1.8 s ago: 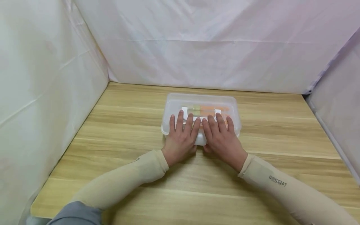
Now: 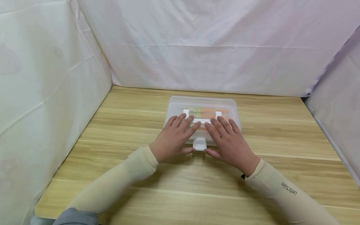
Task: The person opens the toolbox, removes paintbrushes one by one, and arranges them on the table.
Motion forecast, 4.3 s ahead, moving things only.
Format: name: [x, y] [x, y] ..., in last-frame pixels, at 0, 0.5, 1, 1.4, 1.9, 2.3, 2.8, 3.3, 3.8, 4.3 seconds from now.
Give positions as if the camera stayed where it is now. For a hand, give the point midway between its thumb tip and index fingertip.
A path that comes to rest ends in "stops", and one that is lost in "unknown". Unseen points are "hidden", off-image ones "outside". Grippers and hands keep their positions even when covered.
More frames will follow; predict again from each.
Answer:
left hand: [198, 138] [196, 140] [194, 133] [183, 131] [183, 133] [185, 133] [187, 131] [185, 126] [184, 119] [183, 116]
right hand: [206, 138] [207, 142] [214, 131] [229, 127] [228, 129] [228, 128] [229, 126] [229, 126] [231, 123] [232, 118]

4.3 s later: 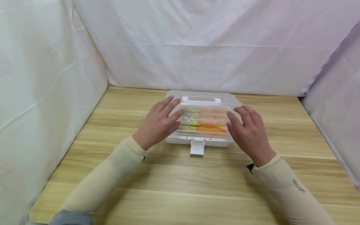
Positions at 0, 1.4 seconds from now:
left hand: [181, 117] [172, 124]
right hand: [231, 118] [232, 105]

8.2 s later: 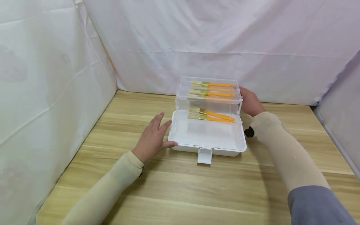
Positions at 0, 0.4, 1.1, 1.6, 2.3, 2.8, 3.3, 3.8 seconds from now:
left hand: [174, 134] [174, 134] [179, 136] [178, 135] [187, 141] [196, 148] [196, 151] unknown
right hand: [232, 92] [233, 96] [247, 111] [247, 116] [242, 113] [243, 109] [228, 106] unknown

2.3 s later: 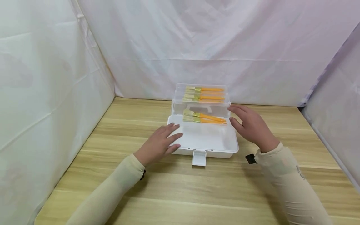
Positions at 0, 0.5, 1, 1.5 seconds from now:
left hand: [181, 141] [190, 148] [190, 151] unknown
right hand: [231, 114] [231, 110] [218, 108] unknown

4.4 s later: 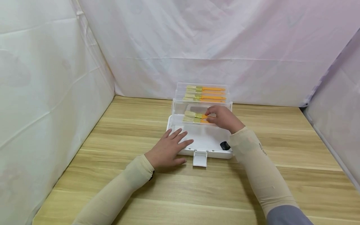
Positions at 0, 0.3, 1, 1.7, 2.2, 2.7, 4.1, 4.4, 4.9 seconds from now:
orange-handled paintbrush: [205, 116] [206, 116] [206, 113] [214, 113] [229, 112] [249, 110] [252, 115] stops
right hand: [207, 119] [207, 118] [208, 115] [217, 114] [232, 113] [252, 112] [256, 117] stops

